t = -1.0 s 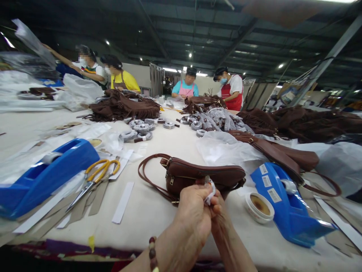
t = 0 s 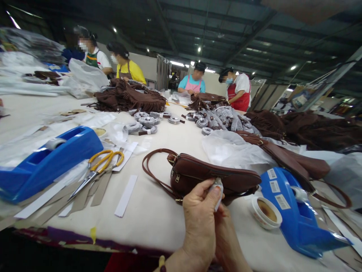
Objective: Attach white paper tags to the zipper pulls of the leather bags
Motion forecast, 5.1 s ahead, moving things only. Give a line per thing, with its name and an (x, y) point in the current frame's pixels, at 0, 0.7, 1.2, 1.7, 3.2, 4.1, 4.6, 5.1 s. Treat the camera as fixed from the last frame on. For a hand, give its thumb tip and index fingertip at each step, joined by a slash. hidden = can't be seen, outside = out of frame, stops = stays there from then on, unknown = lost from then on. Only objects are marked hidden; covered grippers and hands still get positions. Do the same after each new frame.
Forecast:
brown leather handbag: (212, 178) (210, 176) (210, 178) (211, 178) (203, 177) (203, 173) (199, 170) (199, 172)
white paper tag: (218, 193) (218, 183) (215, 196) (215, 195) (211, 182) (226, 172) (219, 162) (221, 162)
white paper tag: hidden hidden hidden hidden hidden (258, 191) (258, 191) (244, 194)
left hand: (220, 187)/(217, 180) (215, 193)/(216, 181) (218, 186)/(219, 186) (223, 189)/(221, 192) (177, 169)/(175, 165) (194, 184)/(185, 184) (188, 189)/(178, 187) (188, 189)/(179, 188)
right hand: (206, 195)/(198, 189) (218, 186)/(217, 189) (225, 183)/(221, 189) (220, 184)/(219, 187) (220, 194)/(217, 191) (213, 178)/(214, 160) (222, 183)/(216, 174) (247, 192)/(242, 194)

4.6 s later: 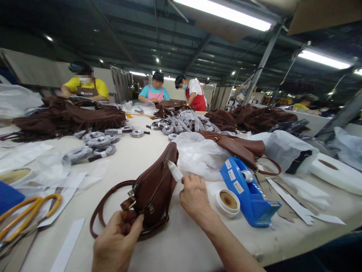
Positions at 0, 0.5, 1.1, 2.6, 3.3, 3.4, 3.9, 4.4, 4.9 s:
white paper tag: (212, 188) (204, 195) (171, 225) (144, 237) (141, 236) (140, 235) (142, 239) (139, 241) (138, 239)
left hand: (145, 214)/(135, 215) (144, 215)/(137, 216) (175, 225)/(176, 237) (144, 215)/(142, 223) (143, 215)/(140, 224) (142, 214)/(140, 225) (145, 218)/(141, 222) stops
right hand: (186, 190)/(180, 183) (210, 190)/(206, 194) (178, 222)/(174, 216) (146, 240)/(151, 246) (143, 237)/(148, 245) (143, 238)/(148, 245) (145, 242)/(151, 249) (144, 243)/(150, 249) (144, 238)/(149, 246)

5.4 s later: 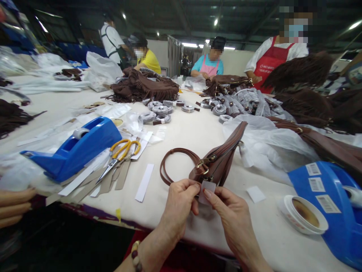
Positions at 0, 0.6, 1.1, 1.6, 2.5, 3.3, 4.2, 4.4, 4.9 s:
white paper tag: (208, 192) (210, 186) (211, 187) (209, 184) (210, 190) (208, 182) stops
left hand: (200, 184)/(204, 191) (207, 186)/(209, 195) (210, 183)/(210, 188) (211, 184)/(211, 189) (209, 184)/(211, 190) (210, 183)/(212, 191) (209, 183)/(207, 190) (207, 184)/(208, 194) (211, 186)/(211, 194)
right hand: (206, 191)/(203, 192) (211, 184)/(207, 184) (214, 184)/(209, 182) (214, 190)/(213, 187) (222, 192)/(215, 190) (211, 190)/(210, 193) (212, 199)/(205, 188) (212, 200)/(207, 188) (209, 204)/(205, 193)

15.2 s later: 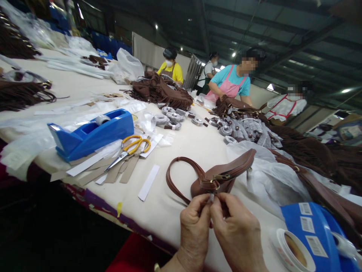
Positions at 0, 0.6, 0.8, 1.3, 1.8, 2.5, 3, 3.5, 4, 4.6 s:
brown leather handbag: (223, 177) (223, 176) (225, 177) (228, 180) (230, 180) (230, 180) (225, 180) (228, 176) (219, 178) (211, 176)
white paper tag: hidden hidden hidden hidden hidden hidden (254, 181) (252, 177) (233, 185) (227, 184)
white paper tag: (212, 198) (212, 198) (215, 203) (211, 209) (210, 211) (211, 209) (210, 196) (193, 185) (175, 174) (175, 172)
left hand: (212, 204)/(213, 197) (212, 201)/(212, 201) (214, 203)/(213, 205) (213, 211)/(212, 207) (215, 212)/(209, 210) (215, 205)/(215, 204) (203, 205)/(214, 196) (194, 195)/(208, 192) (179, 184)/(184, 178) (195, 182)/(188, 185)
right hand: (215, 199)/(213, 203) (217, 197)/(215, 201) (218, 200)/(216, 202) (212, 201)/(214, 211) (203, 203)/(206, 204) (220, 211)/(214, 203) (214, 203)/(216, 196) (211, 199)/(212, 202) (188, 187)/(187, 189) (243, 217)/(244, 212)

